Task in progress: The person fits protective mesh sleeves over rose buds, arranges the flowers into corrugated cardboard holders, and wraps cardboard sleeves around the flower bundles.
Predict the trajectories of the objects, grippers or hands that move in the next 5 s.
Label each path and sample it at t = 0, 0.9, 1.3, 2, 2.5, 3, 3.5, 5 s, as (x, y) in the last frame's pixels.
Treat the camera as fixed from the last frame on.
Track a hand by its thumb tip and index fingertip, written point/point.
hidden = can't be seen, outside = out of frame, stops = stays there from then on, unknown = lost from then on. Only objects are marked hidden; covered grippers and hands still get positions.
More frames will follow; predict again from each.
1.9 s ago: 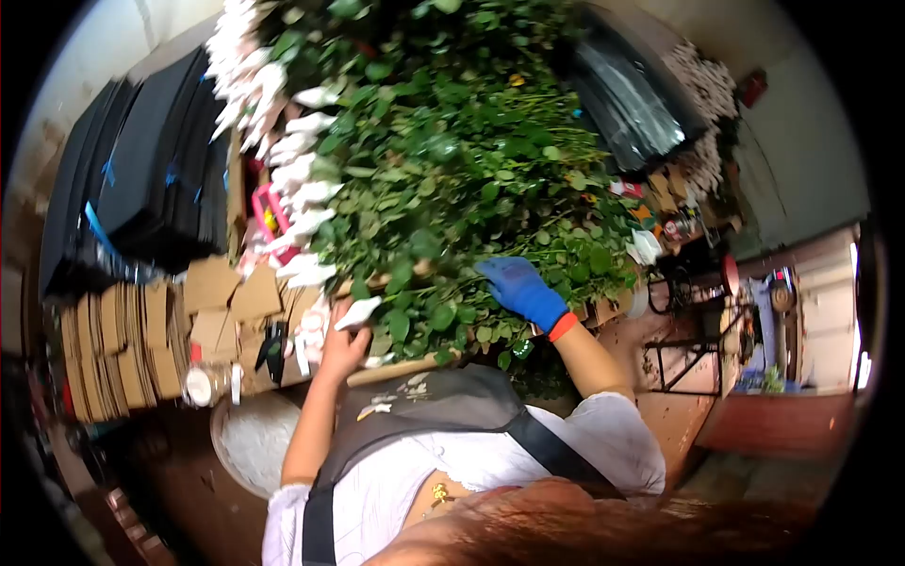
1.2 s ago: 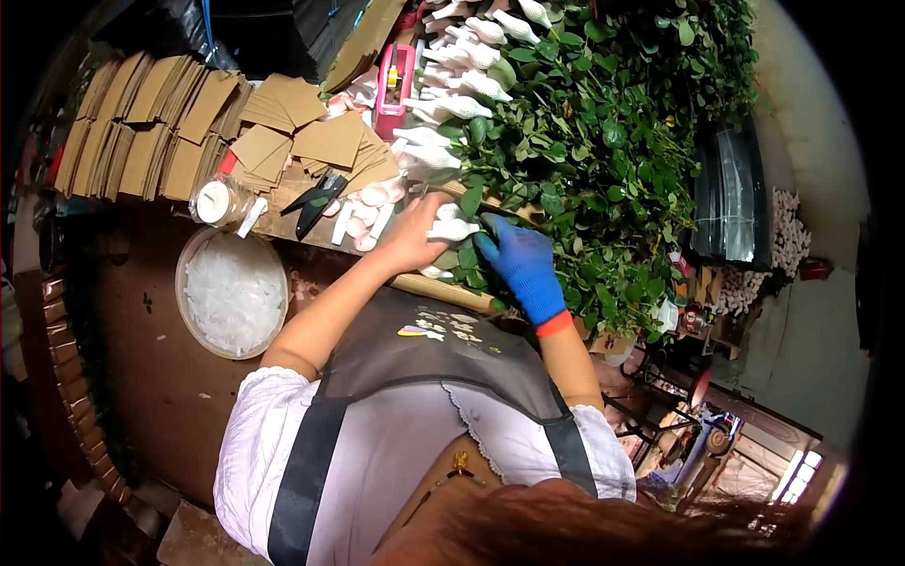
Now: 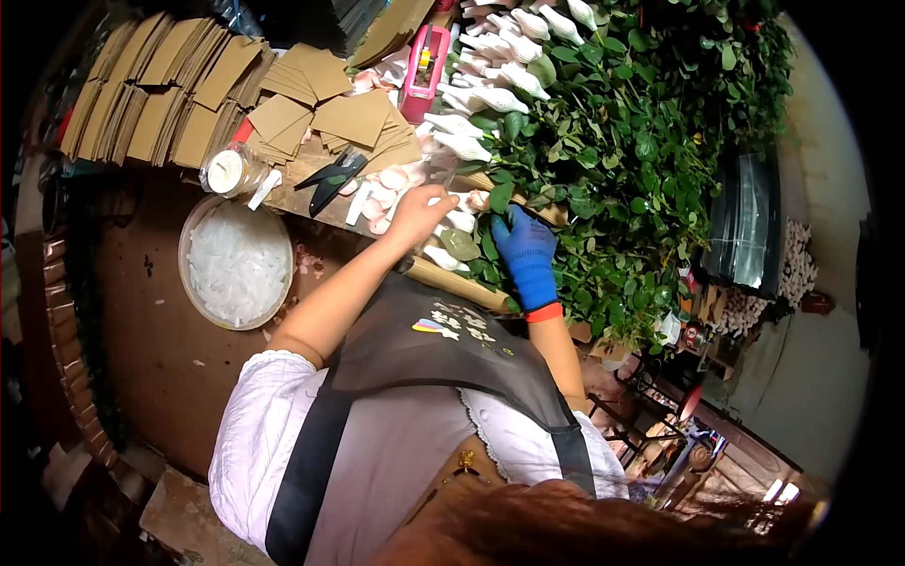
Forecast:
white mesh bud sleeve: (461, 221) (430, 193) hidden hidden hidden hidden hidden hidden
white mesh bud sleeve: (444, 259) (444, 259) (444, 259) (431, 238) (351, 252) hidden hidden hidden
pink rose with leafy stem: (464, 222) (462, 217) (464, 238) (464, 238) (464, 238) (464, 238) (465, 235) (486, 246)
left hand: (453, 200)/(444, 211) (408, 188)/(409, 198) (446, 231)/(425, 232) (449, 250)/(432, 248) (347, 204)/(349, 208) (433, 245)/(410, 197) (451, 265)/(446, 224) (480, 257)/(475, 241)
right hand: (492, 220)/(503, 211) (484, 236)/(507, 212) (477, 258)/(487, 248) (478, 276)/(483, 264) (479, 271)/(483, 268) (471, 267)/(473, 269) (477, 252)/(484, 234) (493, 263)/(499, 248)

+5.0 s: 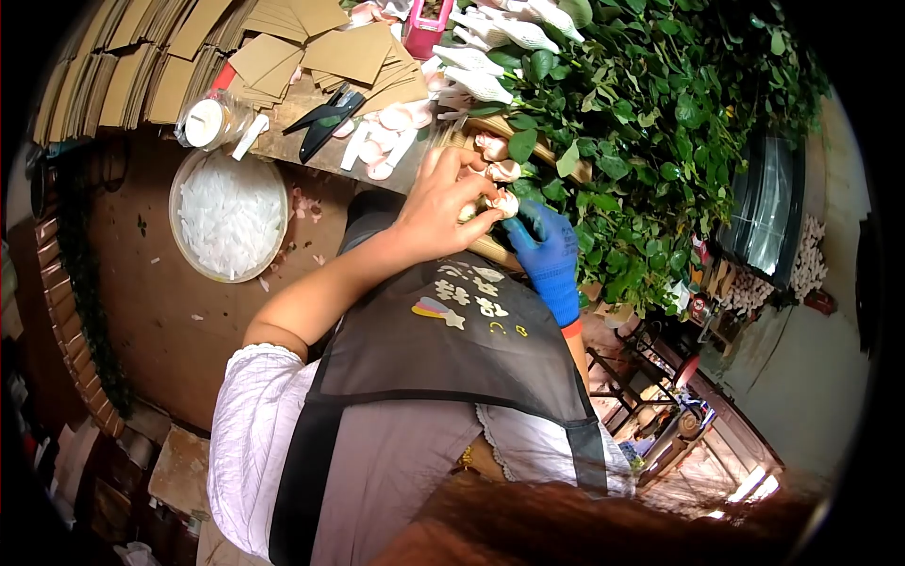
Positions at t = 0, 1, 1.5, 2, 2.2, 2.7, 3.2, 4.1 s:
left hand: (495, 214)/(491, 195) (494, 205)/(490, 196) (476, 202)/(470, 197) (439, 192)/(460, 143) (440, 196)/(466, 145) (460, 219)/(466, 141) (461, 217)/(467, 149) (476, 188)/(470, 161)
right hand: (509, 220)/(516, 203) (502, 219)/(507, 200) (499, 218)/(507, 199) (489, 228)/(499, 217) (488, 231)/(495, 223) (499, 231)/(505, 214) (477, 209)/(486, 197) (505, 180)/(520, 167)

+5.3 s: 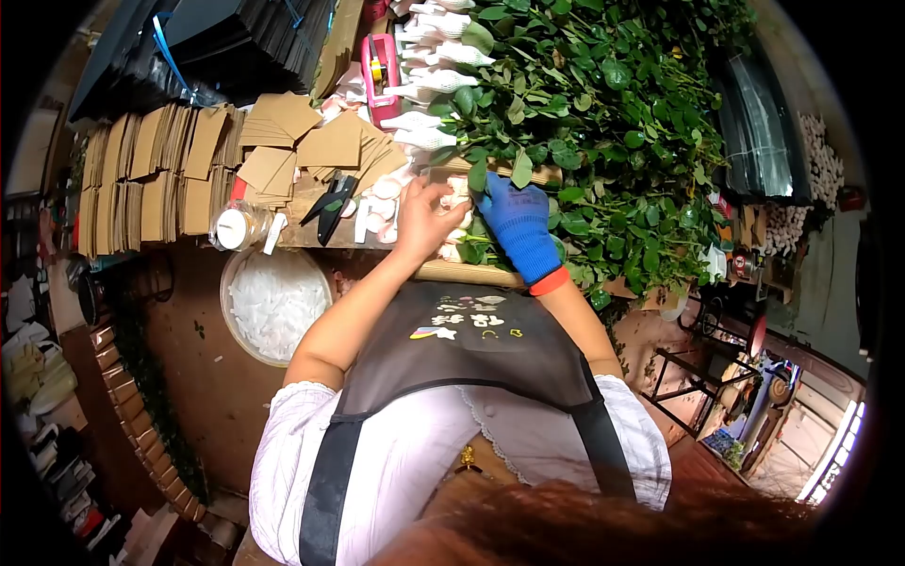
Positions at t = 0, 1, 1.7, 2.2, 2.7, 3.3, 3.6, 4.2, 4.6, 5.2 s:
flat cardboard divider: (330, 141) (337, 141) (338, 156) (452, 244) (470, 226) (468, 227) (472, 229) (471, 229) (479, 210) hidden
flat cardboard divider: hidden hidden hidden (436, 239) (315, 163) (308, 173) stops
left hand: (464, 209)/(448, 194) (330, 163)/(329, 131) (367, 171)/(308, 128) (442, 249)/(447, 195) (359, 167)/(323, 145) (459, 248)/(474, 187) (456, 249)/(470, 181) (457, 252)/(476, 175) (464, 215)/(475, 180) (458, 251)/(475, 228)
right hand: (476, 194)/(487, 184) (499, 231)/(497, 207) (459, 261)/(464, 225) (472, 235)/(470, 192) (487, 220)/(494, 228) (486, 217)/(503, 219) (517, 298)/(524, 295) (545, 301)/(544, 295) (511, 266)/(518, 220) (502, 194)/(510, 186)

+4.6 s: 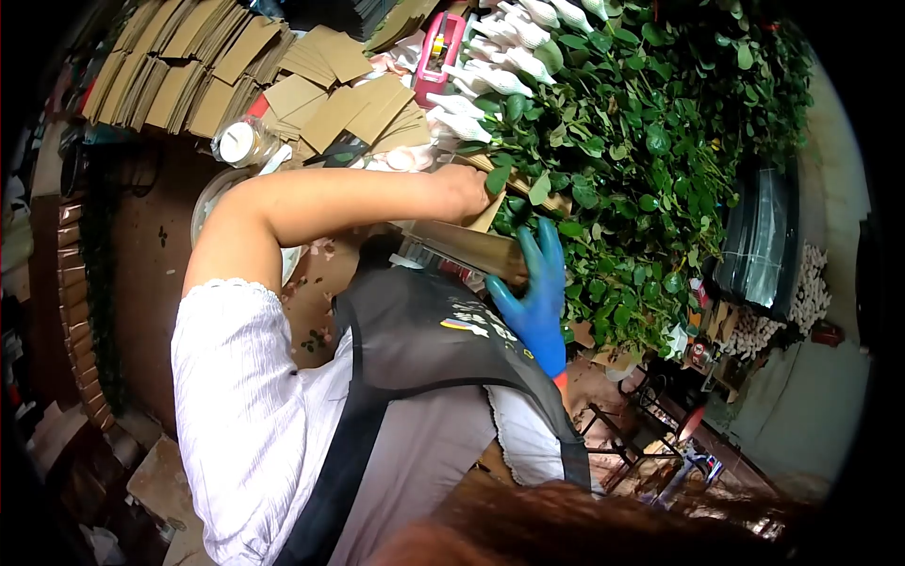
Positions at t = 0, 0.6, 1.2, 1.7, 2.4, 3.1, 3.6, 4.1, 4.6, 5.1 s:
corrugated cardboard wrap with pink roses: (478, 238) (489, 220) (479, 217) (472, 216) (473, 218) (472, 216) (469, 213) (469, 211) (466, 213) (495, 224)
black stapler: (339, 150) (339, 150) (339, 150) (339, 155) (409, 191) (414, 205) hidden hidden hidden (433, 242)
left hand: (467, 212)/(489, 183) (452, 243)/(476, 228) (454, 246)/(470, 233) (344, 172)/(327, 146) (375, 213)/(399, 184) (398, 228)/(396, 206) (370, 221)/(371, 212) (385, 187)/(388, 179) (409, 153)/(417, 143) (442, 302)/(456, 220)
right hand: (500, 274)/(523, 234) (514, 205)/(524, 201) (492, 226)/(482, 210) (486, 241)/(483, 208) (487, 246)/(482, 207) (486, 242)/(482, 206) (487, 249)/(481, 207) (486, 259)/(482, 208) (482, 251)/(481, 209) (411, 278)/(456, 200)

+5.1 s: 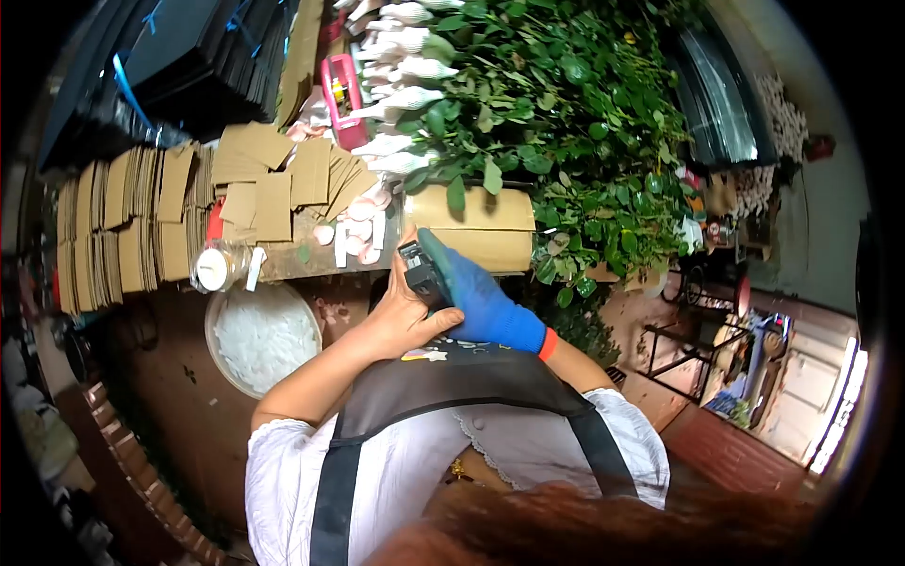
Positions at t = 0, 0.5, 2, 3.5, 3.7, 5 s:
black stapler: (424, 276) (549, 224) (364, 215) (356, 227) stops
left hand: (459, 321)/(434, 244) (488, 267)/(504, 205) (366, 235)/(348, 198) (431, 239)/(405, 252) (375, 211)/(369, 200) (352, 141)/(348, 146)
right hand: (423, 314)/(424, 229) (529, 246)/(537, 225) (532, 238)/(540, 210) (502, 254)/(500, 226) (498, 259)/(495, 233) (375, 220)/(373, 236)

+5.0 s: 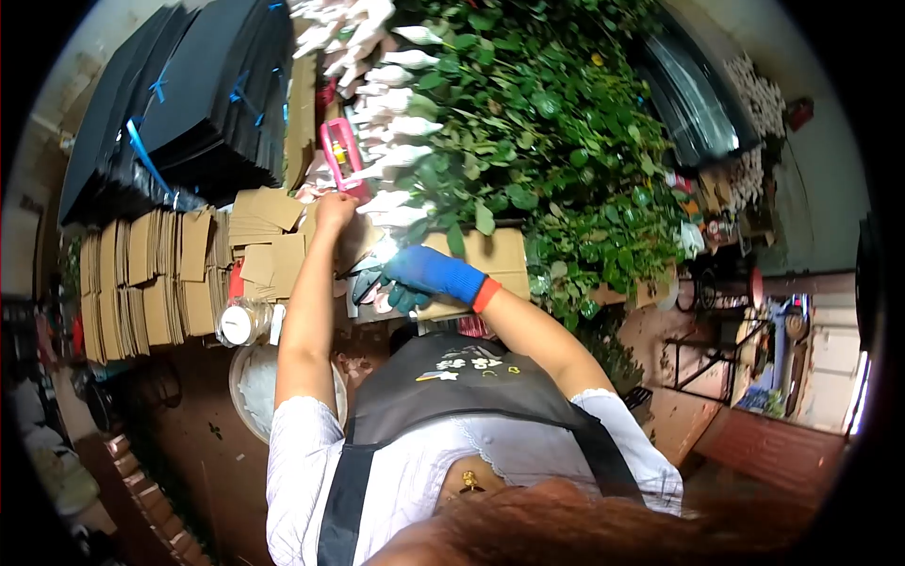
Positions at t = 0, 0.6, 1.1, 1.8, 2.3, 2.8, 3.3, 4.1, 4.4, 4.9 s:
corrugated cardboard wrap with pink roses: (470, 272) (470, 272) (470, 272) (470, 272) (549, 285) (679, 437) (670, 459) (658, 455) (642, 454) (638, 450)
left hand: (356, 199)/(354, 204) (543, 231)/(546, 226) (528, 224)/(541, 202) (349, 297)/(342, 290) (476, 236)/(524, 234) (649, 450)/(710, 414) (649, 468)/(687, 440) (628, 461)/(665, 444) (586, 418)/(597, 408) (533, 405)/(539, 389)
right hand: (384, 270)/(385, 286) (583, 310)/(555, 320) (508, 308)/(501, 305) (414, 328)/(413, 309) (635, 305)/(659, 277) (681, 457)/(684, 426) (653, 482)/(668, 468) (651, 486)/(652, 469) (641, 482)/(641, 475) (637, 454)/(630, 452)

